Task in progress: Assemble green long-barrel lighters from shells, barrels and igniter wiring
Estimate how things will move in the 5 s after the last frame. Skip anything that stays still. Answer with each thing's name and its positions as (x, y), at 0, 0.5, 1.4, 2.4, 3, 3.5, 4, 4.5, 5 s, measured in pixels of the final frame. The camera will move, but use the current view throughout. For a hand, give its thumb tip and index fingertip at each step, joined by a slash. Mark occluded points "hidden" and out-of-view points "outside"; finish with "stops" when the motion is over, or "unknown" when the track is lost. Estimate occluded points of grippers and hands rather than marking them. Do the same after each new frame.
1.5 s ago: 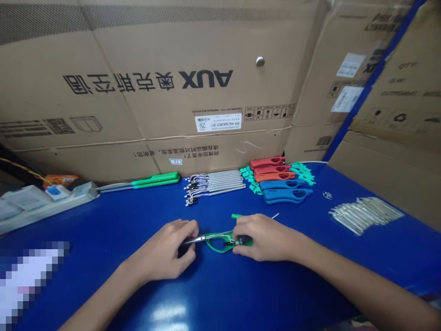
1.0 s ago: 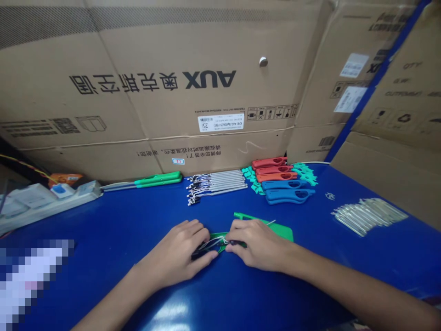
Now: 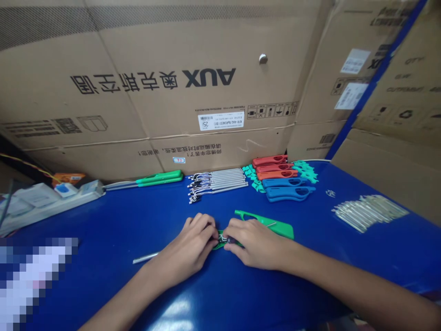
green lighter shell half (cover): (269, 223) (269, 223) (269, 223) (269, 223) (269, 223) (269, 223) (264, 224) (229, 234) (229, 238)
metal barrel with igniter wiring: (165, 252) (166, 249) (183, 195) (218, 193) (218, 195) (216, 194) (219, 192) stops
small purple-handled screwdriver: (235, 242) (235, 242) (240, 238) (256, 201) (250, 188) (245, 187) (265, 211) (246, 227) (248, 228)
left hand: (216, 239)/(217, 245) (216, 239)/(218, 246) (183, 199)/(183, 200) (183, 176)/(184, 175) (196, 208)/(196, 203) (194, 205)/(196, 205) (196, 241)/(208, 227) (202, 239)/(214, 221) (202, 239)/(206, 237)
right hand: (227, 247)/(226, 243) (227, 248)/(228, 244) (228, 245)/(229, 240) (250, 198)/(247, 199) (246, 195)/(246, 186) (240, 193)/(242, 188) (266, 231)/(263, 219) (239, 245)/(231, 235) (240, 251)/(235, 235)

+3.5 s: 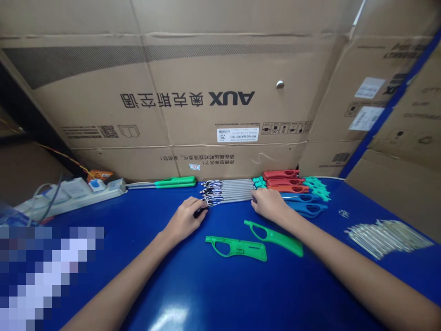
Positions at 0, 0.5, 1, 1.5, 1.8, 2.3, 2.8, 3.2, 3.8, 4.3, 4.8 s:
green lighter shell half (inner side): (238, 248) (238, 247) (234, 249) (237, 249) (240, 247) (241, 247) (241, 248) (242, 247) (283, 314) (334, 299) (321, 325)
green lighter shell half (cover): (276, 237) (274, 236) (241, 241) (240, 245) (243, 243) (243, 243) (244, 244) (245, 244) (290, 310) (349, 299) (334, 326)
small purple-handled screwdriver: (256, 198) (275, 224) (256, 237) (257, 238) (259, 236) (259, 236) (257, 241) (258, 241) (353, 327) outside outside
left hand: (207, 210)/(208, 210) (208, 244)/(219, 232) (213, 243)/(225, 227) (213, 243)/(216, 242) (216, 243)/(216, 242) (217, 244)/(216, 242) (215, 245)/(212, 248) (209, 239)/(210, 246) (239, 310)/(228, 324) (281, 244)/(255, 282) (292, 237)/(265, 281)
right hand: (251, 203)/(253, 198) (276, 244)/(272, 231) (249, 254)/(241, 243) (249, 260)/(245, 244) (255, 256)/(252, 244) (255, 255)/(256, 244) (254, 254)/(257, 249) (254, 256)/(254, 247) (320, 318)/outside (361, 326)/(343, 292) (340, 323)/(310, 313)

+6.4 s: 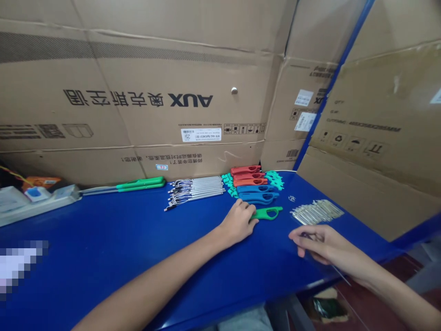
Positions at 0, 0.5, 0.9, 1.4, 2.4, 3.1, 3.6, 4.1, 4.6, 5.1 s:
green lighter shell half (inner side): (260, 215) (258, 211) (255, 208) stops
green lighter shell half (cover): (260, 212) (258, 208) (254, 205) stops
small purple-handled screwdriver: (310, 242) (296, 247) (259, 225) (236, 220) (220, 195) (219, 199) (217, 200) (207, 203) (212, 202) (211, 205)
green long-barrel lighter: (129, 186) (129, 186) (122, 185) (124, 180) (182, 234) stops
left hand: (259, 220)/(256, 212) (255, 215)/(249, 206) (152, 186)/(149, 178) (135, 183)/(133, 176) (196, 248)/(194, 231) (204, 239)/(203, 233) stops
right hand: (288, 234)/(289, 241) (278, 249)/(278, 255) (249, 228)/(245, 236) (226, 222)/(226, 230) (212, 194)/(212, 191) (210, 198)/(209, 191) (208, 201)/(207, 192) (208, 207)/(202, 196) (214, 203)/(205, 192) (211, 209)/(206, 197)

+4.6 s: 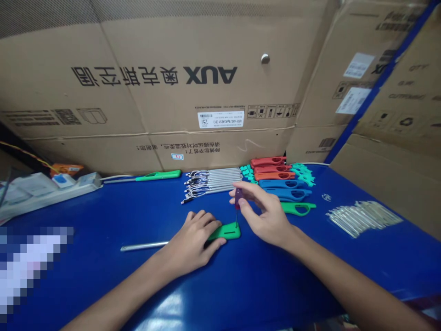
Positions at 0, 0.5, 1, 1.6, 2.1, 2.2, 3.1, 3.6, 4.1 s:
small purple-handled screwdriver: (238, 200) (237, 204) (233, 215) (230, 213) (233, 216) (230, 219) (233, 212) (232, 219) (230, 219)
left hand: (225, 239)/(224, 229) (223, 240)/(223, 230) (220, 252)/(221, 238) (230, 251)/(230, 240) stops
right hand: (240, 201)/(230, 188) (237, 208)/(232, 194) (232, 221)/(226, 207) (232, 219)/(225, 202) (234, 222)/(220, 205) (230, 223)/(218, 209) (234, 222)/(222, 198) (235, 224)/(222, 206) (231, 226)/(220, 211)

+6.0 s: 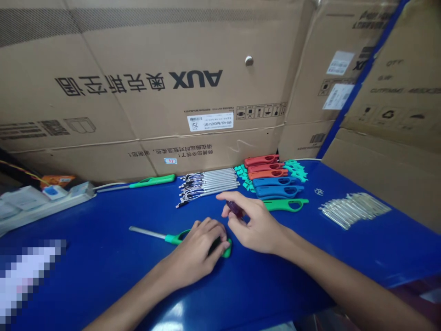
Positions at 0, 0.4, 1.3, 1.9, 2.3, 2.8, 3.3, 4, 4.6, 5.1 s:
small purple-handled screwdriver: (236, 210) (236, 211) (233, 213) (233, 213) (234, 213) (233, 215) (233, 216) (234, 217) (231, 207) (226, 207)
green long-barrel lighter: (191, 241) (188, 241) (184, 240) (182, 238) (181, 238) (178, 243) (176, 244) (177, 245) (178, 244) (182, 246)
left hand: (227, 242)/(226, 247) (224, 240)/(223, 245) (219, 238)/(215, 243) (206, 245)/(212, 249) (206, 243)/(213, 244) (212, 236)/(212, 236) (206, 236)/(214, 237) (203, 235)/(214, 235) (209, 237)/(215, 236) (221, 250)/(217, 241)
right hand: (232, 217)/(216, 202) (232, 220)/(214, 203) (230, 221)/(212, 206) (232, 220)/(213, 207) (233, 219)/(214, 206) (231, 221)/(213, 208) (231, 222)/(213, 210) (233, 222)/(213, 210) (225, 214)/(217, 200) (217, 215)/(220, 200)

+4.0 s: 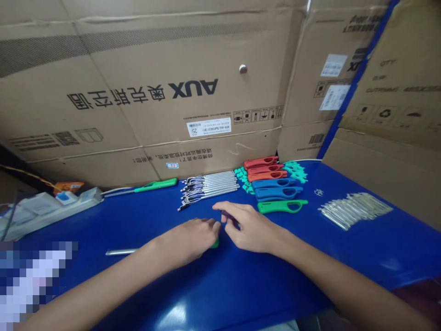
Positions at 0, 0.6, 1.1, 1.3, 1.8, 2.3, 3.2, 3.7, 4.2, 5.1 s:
small purple-handled screwdriver: (231, 218) (228, 208) (222, 209) (224, 207) (222, 210) (222, 210) (213, 219) (214, 221) (212, 222) (215, 217)
left hand: (203, 236)/(213, 236) (208, 238)/(214, 237) (220, 251)/(216, 242) (220, 251)/(216, 242) (220, 252)/(216, 243) (220, 252)/(217, 243) (216, 252)/(220, 241) (216, 253)/(218, 244) (217, 251)/(218, 244) (218, 252)/(220, 240)
right hand: (230, 223)/(211, 212) (222, 215)/(214, 202) (213, 217)/(216, 202) (216, 216)/(217, 202) (215, 217)/(215, 203) (213, 220)/(213, 201) (218, 228)/(203, 208) (215, 232)/(201, 208) (214, 228)/(201, 211) (219, 224)/(204, 207)

